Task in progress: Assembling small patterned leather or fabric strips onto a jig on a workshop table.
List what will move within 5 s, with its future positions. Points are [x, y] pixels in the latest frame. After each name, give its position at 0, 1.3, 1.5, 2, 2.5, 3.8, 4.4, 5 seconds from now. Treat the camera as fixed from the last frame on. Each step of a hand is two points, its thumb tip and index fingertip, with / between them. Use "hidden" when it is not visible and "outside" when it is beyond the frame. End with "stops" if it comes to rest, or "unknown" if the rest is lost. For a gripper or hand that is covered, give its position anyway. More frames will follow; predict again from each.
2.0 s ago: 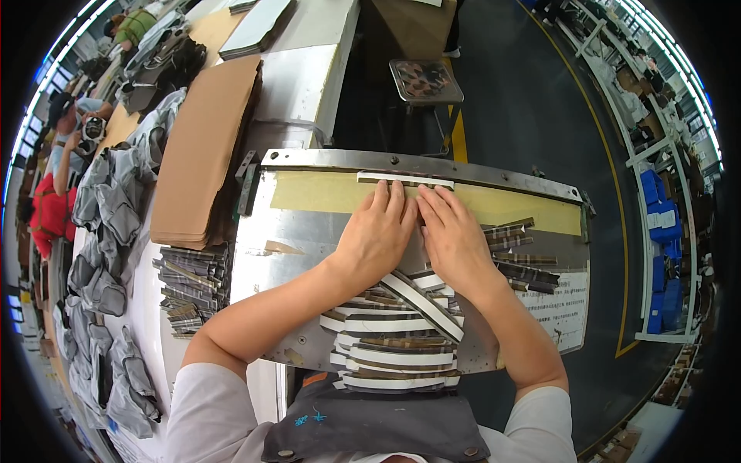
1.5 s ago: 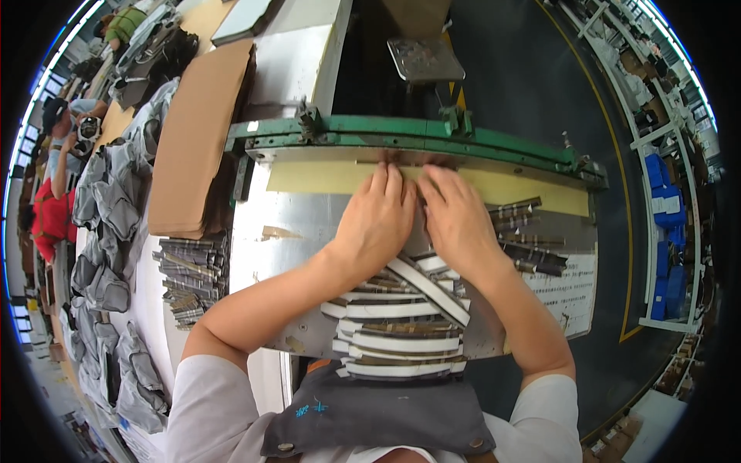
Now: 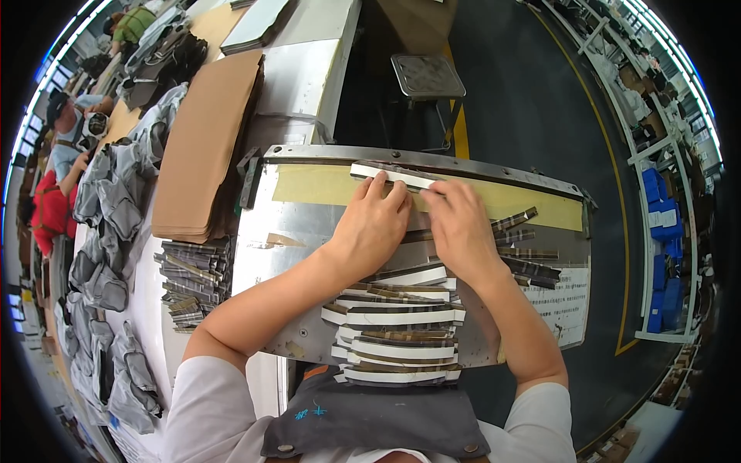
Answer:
plaid strip with white backing: [397, 177] [406, 174] [407, 174] [406, 180] [413, 192] [405, 178] [430, 209] [430, 209]
plaid strip with white backing: hidden hidden hidden hidden hidden [410, 276] [415, 270] [403, 225]
left hand: [400, 217]/[401, 196] [411, 224]/[414, 188] [412, 223]/[414, 186] [410, 227]/[410, 192] [424, 238]/[417, 219] [400, 224]/[401, 201] [391, 326]/[401, 298] [394, 224]/[384, 226]
right hand: [433, 213]/[428, 188] [427, 216]/[423, 187] [427, 218]/[423, 187] [428, 227]/[422, 193] [430, 218]/[418, 188] [424, 222]/[411, 186] [443, 306]/[427, 280] [432, 227]/[430, 223]

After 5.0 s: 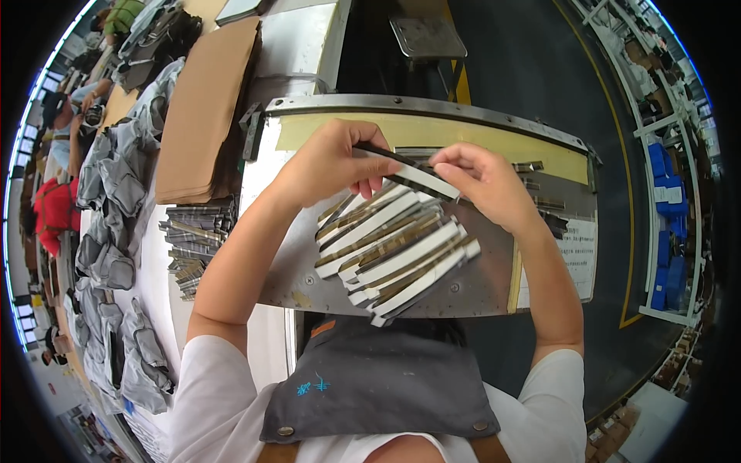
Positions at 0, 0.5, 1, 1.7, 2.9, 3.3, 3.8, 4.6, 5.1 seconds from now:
plaid strip with white backing: [431, 153] [431, 153] [498, 164] hidden hidden hidden hidden hidden hidden
plaid strip with white backing: [408, 174] [349, 124] [374, 140] [403, 127] [425, 165] [449, 163] [409, 135] [411, 126] [407, 133]
left hand: [399, 166]/[388, 170] [331, 119]/[322, 126] [386, 161]/[381, 133] [414, 164]/[405, 131] [419, 184]/[424, 168] [408, 216]/[398, 207] [406, 177]/[396, 147] [422, 172]/[415, 135] [416, 178]/[411, 143]
right hand: [437, 171]/[434, 169] [428, 226]/[424, 215] [492, 190]/[487, 167] [430, 172]/[425, 139] [444, 179]/[428, 149] [443, 181]/[444, 157] [425, 176]/[419, 143] [434, 171]/[426, 137] [427, 175]/[422, 139]

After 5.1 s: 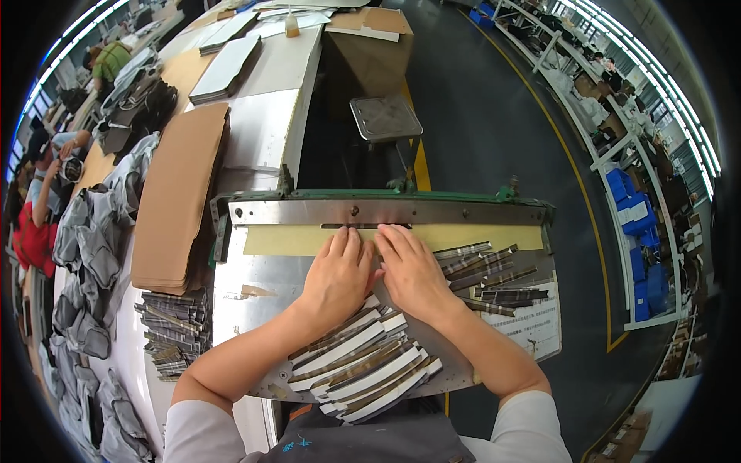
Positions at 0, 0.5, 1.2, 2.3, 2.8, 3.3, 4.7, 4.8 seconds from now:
bunch of folded plaid strips: [489, 278] [489, 278] [476, 269] [453, 174] [206, 277] [184, 359] [178, 365] [178, 365]
pile of white-backed strips: [365, 362] [365, 362] [365, 362] [365, 362] [365, 362] [365, 362] [364, 338] [366, 340]
left hand: [376, 272]/[369, 239] [372, 264]/[367, 237] [457, 297]/[461, 248] [446, 222]/[444, 198] [237, 225]/[237, 215] [169, 327]/[168, 325] [350, 363]/[352, 358] [356, 365]/[353, 352]
right hand: [386, 267]/[379, 234] [409, 254]/[398, 228] [483, 291]/[479, 263] [560, 242]/[559, 226] [506, 231]/[496, 219] [422, 282]/[405, 264] [394, 363]/[383, 328] [393, 365]/[382, 331]

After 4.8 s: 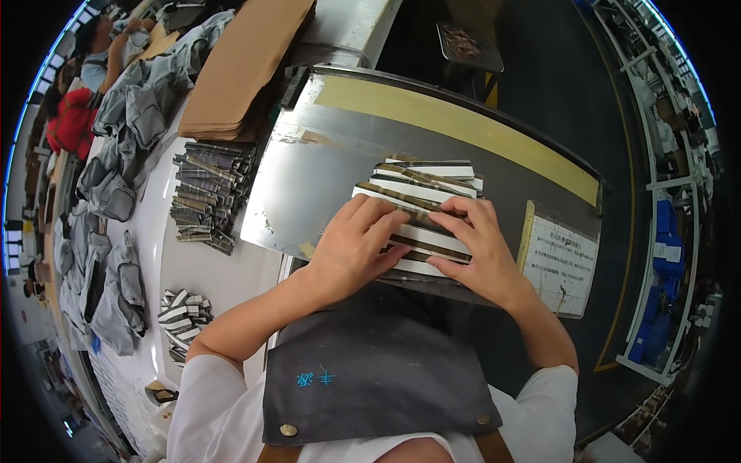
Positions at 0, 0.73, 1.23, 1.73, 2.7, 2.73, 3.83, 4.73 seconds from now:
plaid strip with white backing: hidden [456, 236] [455, 124] [459, 115] [458, 118] [458, 118] [458, 114] [481, 156]
left hand: [397, 248]/[402, 227] [404, 247]/[409, 233] [443, 168]/[456, 143] [452, 157]/[454, 126] [451, 160]/[453, 129] [451, 160]/[452, 129] [462, 169]/[461, 130] [432, 180]/[436, 156]
right hand: [433, 261]/[435, 217] [452, 242]/[453, 231] [458, 137]/[463, 110] [465, 161]/[467, 133] [463, 168]/[468, 136] [462, 168]/[467, 136] [472, 164]/[472, 130] [465, 178]/[466, 158]

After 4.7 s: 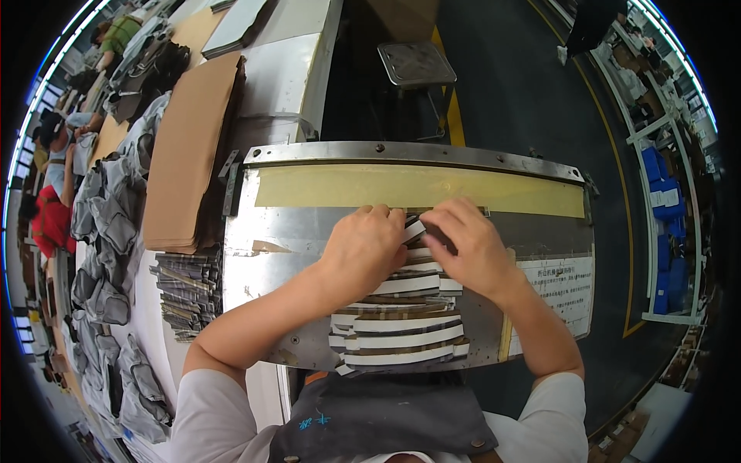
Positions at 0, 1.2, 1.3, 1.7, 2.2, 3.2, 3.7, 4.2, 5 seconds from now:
pile of white-backed strips: [399, 313] [399, 313] [399, 313] [399, 313] [399, 313] [399, 313] [399, 313] [399, 313] [376, 307]
plaid strip with white backing: [413, 229] [402, 175] [406, 170] [405, 171] [404, 179] [418, 171] [420, 173] [463, 202] hidden
left hand: [398, 249]/[397, 223] [404, 218]/[415, 188] [403, 215]/[413, 185] [407, 218]/[413, 186] [409, 223]/[409, 191] [420, 226]/[412, 185] [396, 220]/[401, 205] [365, 277]/[375, 254] [356, 316]/[370, 293]
right hand: [433, 239]/[429, 219] [431, 227]/[430, 191] [431, 224]/[431, 188] [430, 221]/[432, 185] [432, 234]/[427, 202] [437, 222]/[430, 184] [427, 223]/[421, 184] [450, 240]/[442, 211] [528, 272]/[526, 262]

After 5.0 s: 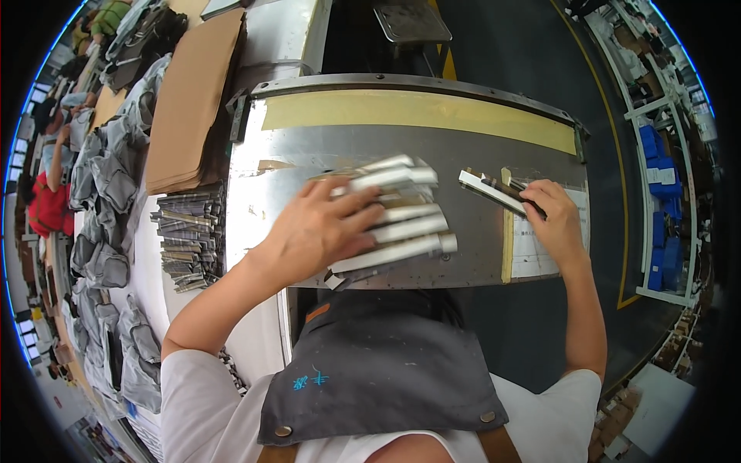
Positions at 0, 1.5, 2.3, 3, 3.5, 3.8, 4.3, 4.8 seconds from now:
plaid strip with white backing: [498, 193] [523, 196] stops
plaid strip with white backing: hidden [407, 112] [402, 102] [400, 102] [397, 107] [401, 136] [436, 126] [406, 100]
left hand: [361, 237]/[375, 211] [397, 216]/[387, 179] [406, 145]/[399, 111] [402, 146]/[396, 113] [397, 149]/[391, 115] [403, 162]/[407, 138] [416, 169]/[420, 148] [406, 148]/[398, 111]
right hand: [527, 205]/[524, 193] [432, 106]/[432, 102] [418, 151]/[414, 118] [414, 151]/[413, 118] [412, 149]/[414, 117] [430, 145]/[416, 108] [442, 147]/[455, 123] [423, 144]/[421, 114]

